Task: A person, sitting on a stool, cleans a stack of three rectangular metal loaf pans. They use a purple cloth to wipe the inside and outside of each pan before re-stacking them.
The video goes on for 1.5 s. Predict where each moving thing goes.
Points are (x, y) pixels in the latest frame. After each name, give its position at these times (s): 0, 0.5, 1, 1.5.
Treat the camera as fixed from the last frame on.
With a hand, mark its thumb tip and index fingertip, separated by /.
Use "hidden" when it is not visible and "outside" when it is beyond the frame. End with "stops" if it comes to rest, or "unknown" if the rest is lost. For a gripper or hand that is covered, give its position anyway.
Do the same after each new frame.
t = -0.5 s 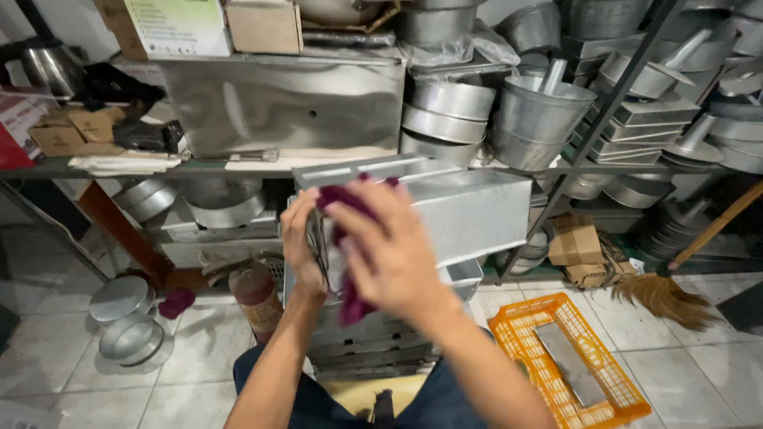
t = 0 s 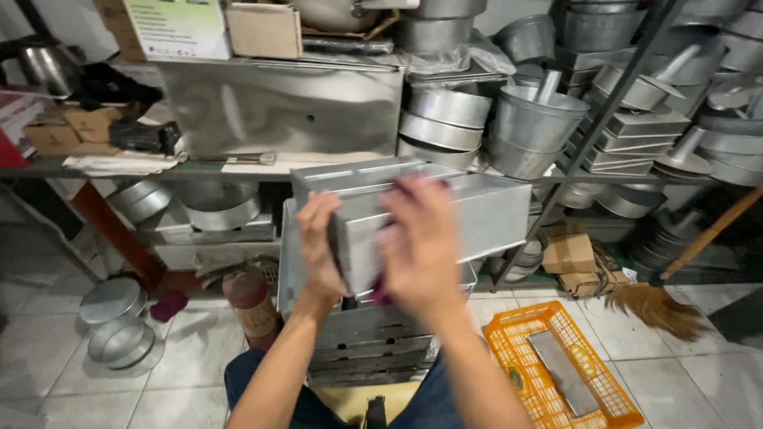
rectangular metal loaf pan: (427, 229) (406, 225) (420, 224) (415, 219)
purple cloth: (397, 226) (483, 212) (410, 226) (468, 234)
left hand: (350, 289)/(333, 203) (355, 287)/(322, 197) (363, 274)/(330, 194) (374, 291)/(352, 183)
right hand: (395, 227)/(389, 196) (491, 193)/(488, 163) (419, 226)/(413, 188) (459, 237)/(474, 186)

